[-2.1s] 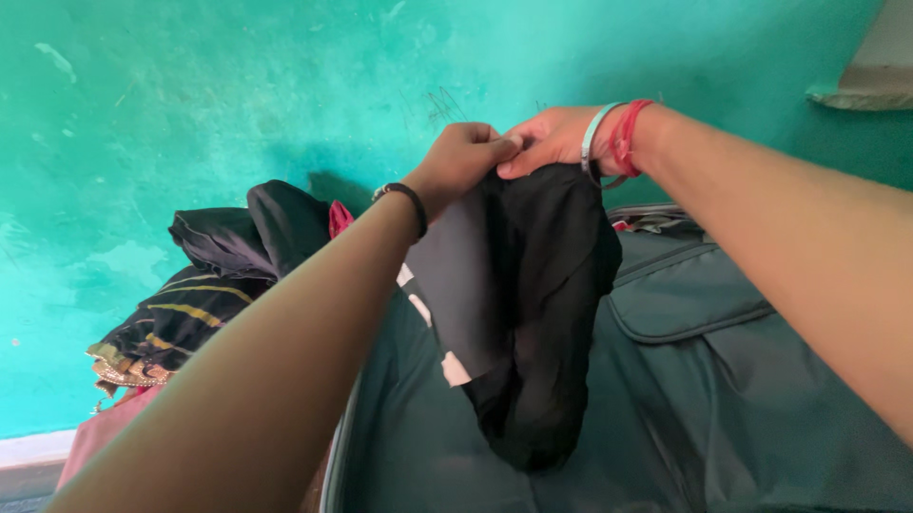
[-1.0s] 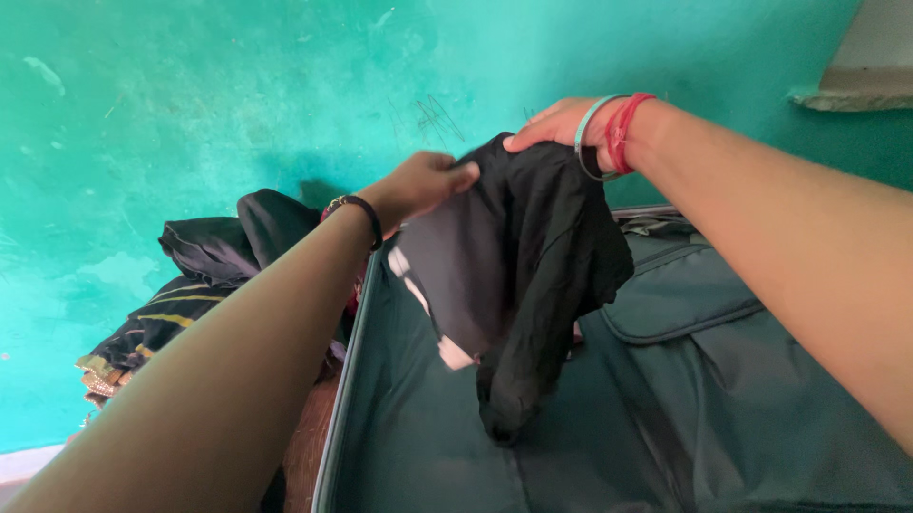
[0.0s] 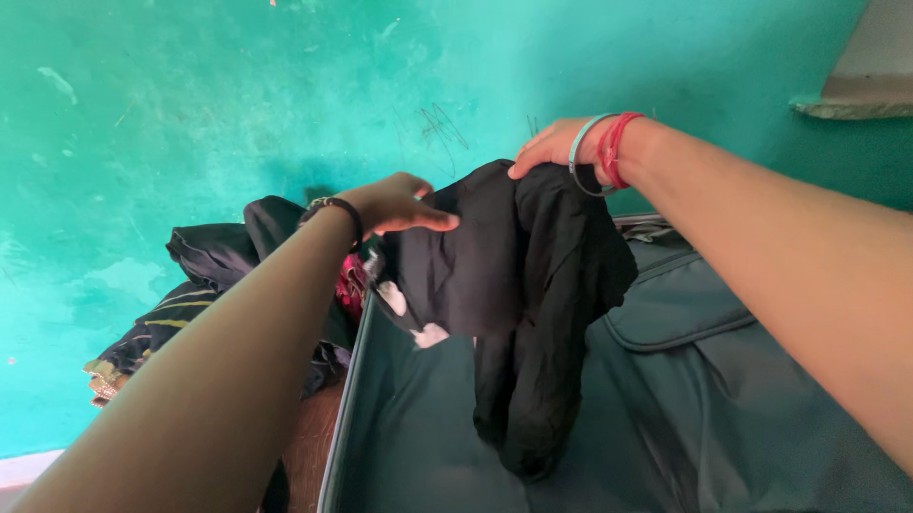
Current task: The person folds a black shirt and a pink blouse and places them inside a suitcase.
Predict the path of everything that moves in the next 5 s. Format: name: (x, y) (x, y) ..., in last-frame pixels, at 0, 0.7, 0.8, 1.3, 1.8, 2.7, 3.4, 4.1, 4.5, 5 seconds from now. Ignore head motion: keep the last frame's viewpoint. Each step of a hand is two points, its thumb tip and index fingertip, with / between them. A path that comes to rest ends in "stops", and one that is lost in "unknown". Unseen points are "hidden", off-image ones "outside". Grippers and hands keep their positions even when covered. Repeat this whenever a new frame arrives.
black shirt with patterned trim: (521, 292) (519, 320) (517, 318) (521, 309) (523, 310) (517, 313) (514, 313) (512, 364) (495, 300) (507, 304)
left hand: (451, 227)/(423, 192) (461, 180)/(449, 187) (479, 175)/(462, 185) (473, 188)/(468, 170) (461, 165)/(454, 169) (466, 170)/(465, 160) (481, 151)/(477, 145) (277, 173)/(273, 169) (271, 109)/(241, 115) (505, 151)/(504, 159)
right hand: (514, 172)/(512, 170) (508, 187)/(498, 183) (494, 192)/(485, 185) (499, 176)/(501, 173) (483, 181)/(474, 184) (487, 184)/(479, 178) (487, 164)/(489, 160) (614, 198)/(592, 174) (670, 130)/(678, 120) (506, 145)/(508, 155)

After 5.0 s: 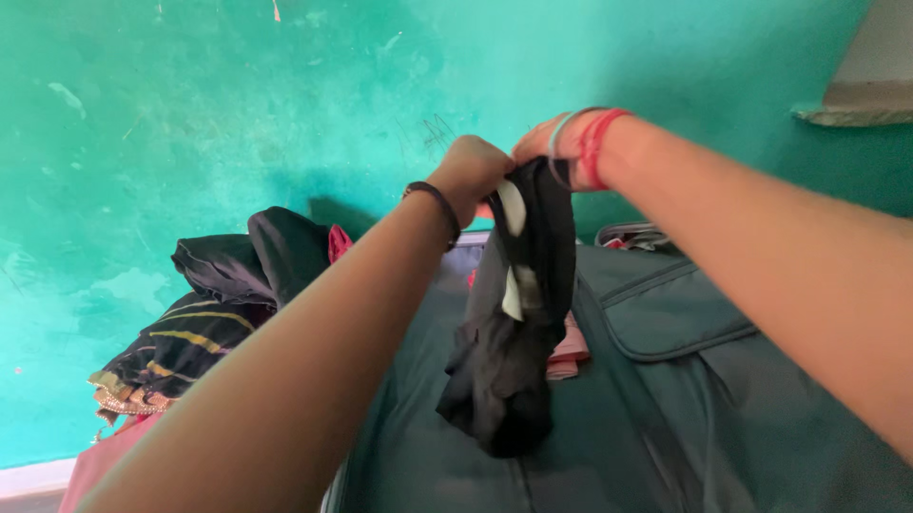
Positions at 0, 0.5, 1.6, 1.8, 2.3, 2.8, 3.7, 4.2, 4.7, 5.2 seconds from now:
black shirt with patterned trim: (511, 313) (509, 321) (510, 314) (501, 315) (517, 303) (513, 302) (523, 306) (503, 297) (551, 292) (536, 252)
left hand: (508, 163)/(507, 172) (509, 187)/(494, 200) (515, 170)/(507, 184) (511, 176)/(507, 183) (477, 170)/(481, 172) (505, 153)/(510, 157) (512, 181)/(512, 179) (514, 155)/(492, 163) (548, 201)/(550, 210) (503, 327)/(500, 337)
right hand: (509, 158)/(511, 167) (507, 166)/(498, 149) (505, 153)/(509, 144) (491, 152)/(493, 152) (524, 152)/(533, 142) (501, 144)/(510, 130) (514, 163)/(503, 145) (520, 143)/(499, 133) (587, 48)/(566, 62) (592, 14)/(575, 27)

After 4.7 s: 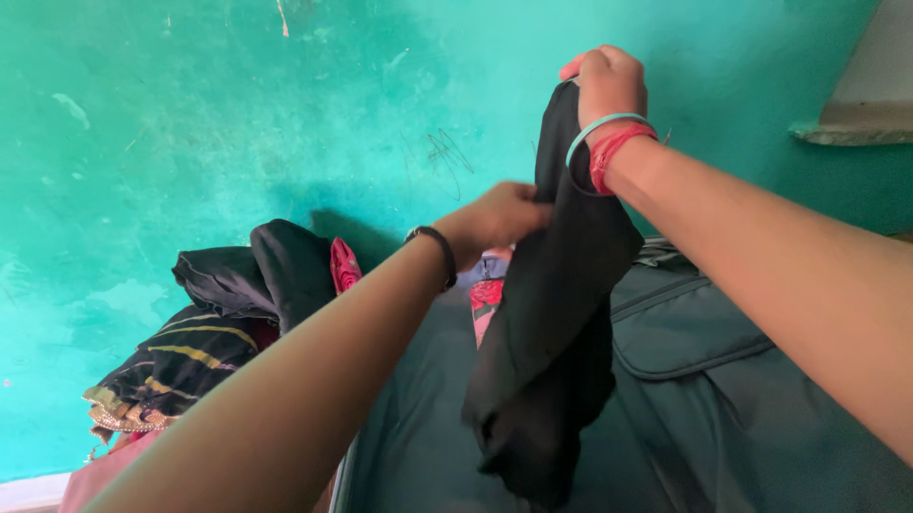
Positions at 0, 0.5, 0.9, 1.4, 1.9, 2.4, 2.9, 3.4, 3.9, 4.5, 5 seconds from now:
black shirt with patterned trim: (553, 306) (538, 266) (549, 246) (540, 254) (515, 215) (514, 230) (504, 268) (480, 282) (494, 288) (491, 301) (484, 299)
left hand: (551, 215)/(553, 224) (503, 340)/(499, 350) (481, 389)/(476, 384) (350, 322)/(338, 319) (309, 192)/(318, 195) (298, 174)/(301, 173) (297, 199)/(280, 187) (263, 207)/(266, 207) (272, 223)/(277, 245) (425, 201)/(436, 200) (459, 180)/(471, 181)
right hand: (592, 65)/(570, 79) (597, 33)/(580, 45) (645, 17)/(631, 25) (732, 81)/(722, 97) (800, 114)/(781, 143) (808, 115)/(787, 146) (725, 118)/(683, 156) (695, 200)/(661, 189) (715, 205)/(702, 214) (552, 192)/(572, 184) (459, 175)/(473, 177)

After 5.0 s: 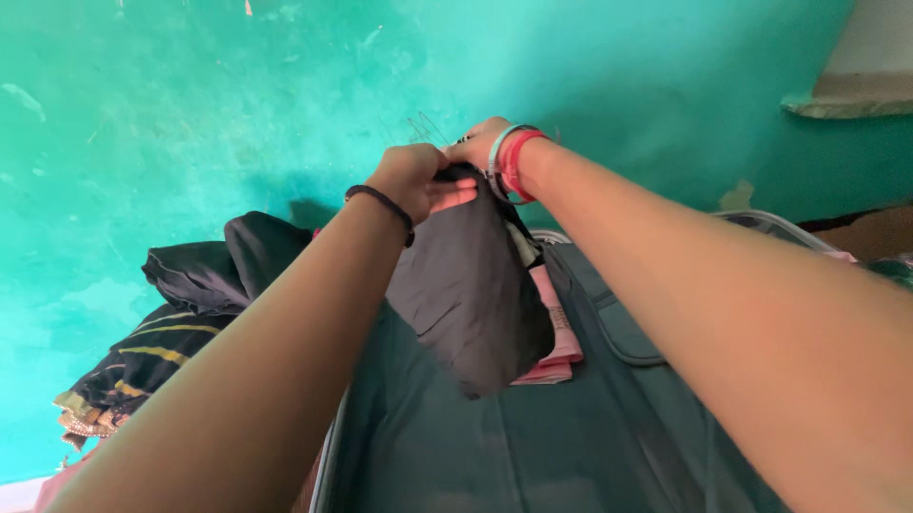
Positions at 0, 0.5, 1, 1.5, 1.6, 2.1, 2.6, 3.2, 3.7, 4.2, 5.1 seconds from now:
black shirt with patterned trim: (471, 285) (502, 262) (468, 250) (489, 256) (483, 239) (487, 257) (496, 274) (498, 315) (505, 324) (506, 342) (503, 333)
left hand: (441, 162)/(454, 163) (458, 172)/(453, 131) (410, 202)/(403, 181) (390, 190)/(372, 199) (385, 175)/(373, 181) (399, 170)/(387, 169) (420, 210)/(406, 211) (434, 240)/(422, 240) (461, 281)/(443, 293) (465, 308)/(447, 299) (486, 306)/(459, 288)
right hand: (441, 156)/(456, 158) (480, 173)/(452, 139) (534, 181)/(522, 169) (542, 146)/(534, 138) (549, 132)/(538, 126) (564, 155)/(553, 147) (567, 198)/(577, 207) (555, 245)/(572, 254) (542, 278)/(560, 252) (530, 296)/(528, 259) (515, 299)/(519, 275)

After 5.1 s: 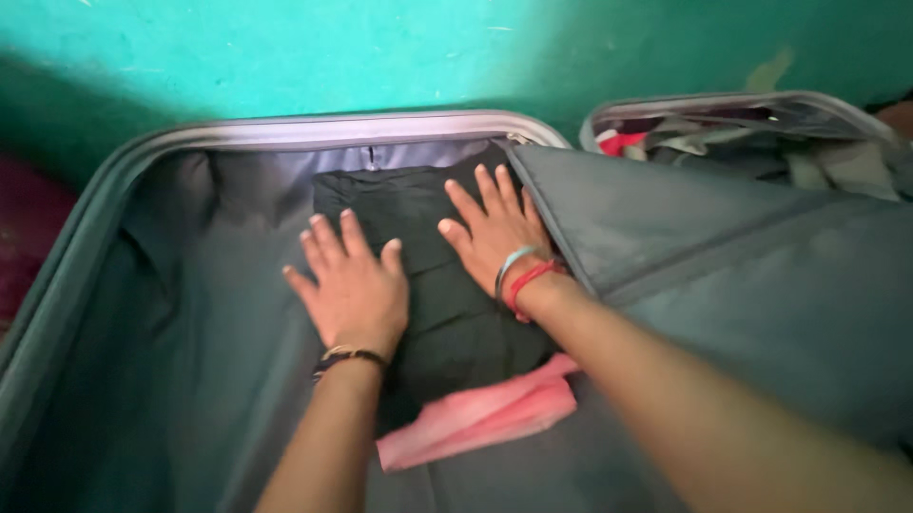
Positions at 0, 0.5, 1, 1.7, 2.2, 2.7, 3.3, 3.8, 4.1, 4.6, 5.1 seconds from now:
black shirt with patterned trim: (428, 292) (426, 289) (422, 284) (485, 246) stops
pink blouse with gold motifs: (28, 242) (28, 242) (28, 242) (28, 242) outside outside hidden outside hidden (374, 371) hidden
left hand: (395, 243)/(342, 209) (384, 299)/(339, 268) (383, 298)/(338, 267) (16, 246)/outside outside outside unknown
right hand: (446, 228)/(453, 183) (461, 286)/(479, 239) (455, 287)/(470, 244) (271, 235)/(282, 162) outside/(14, 174) outside unknown

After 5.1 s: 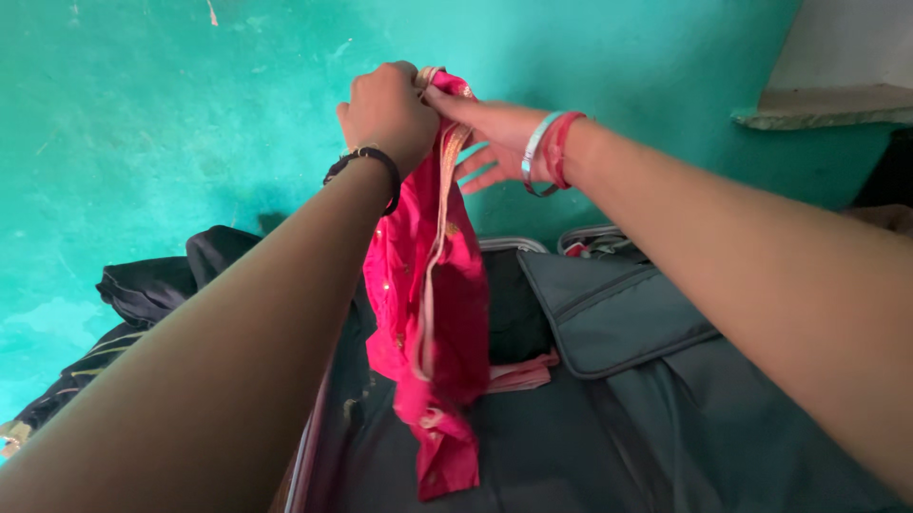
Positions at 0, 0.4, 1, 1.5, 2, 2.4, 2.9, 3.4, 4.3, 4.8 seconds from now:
pink blouse with gold motifs: (428, 285) (448, 280) (434, 269) (420, 277) (433, 250) (438, 234) (433, 277) (428, 293) (413, 281) (427, 282)
left hand: (425, 95)/(418, 93) (430, 54)/(414, 71) (309, 77)/(311, 89) (264, 117)/(267, 127) (285, 155)/(278, 159) (279, 119)/(261, 119) (309, 126)/(277, 137) (315, 144)/(288, 154) (421, 120)/(408, 136) (431, 128)/(416, 141)
right hand: (429, 93)/(426, 124) (470, 204)/(460, 192) (479, 201)/(515, 207) (540, 244)/(552, 231) (553, 103)/(561, 93) (568, 58)/(587, 64) (562, 98)/(581, 111) (534, 146)/(532, 149) (428, 124)/(428, 135) (442, 115)/(433, 129)

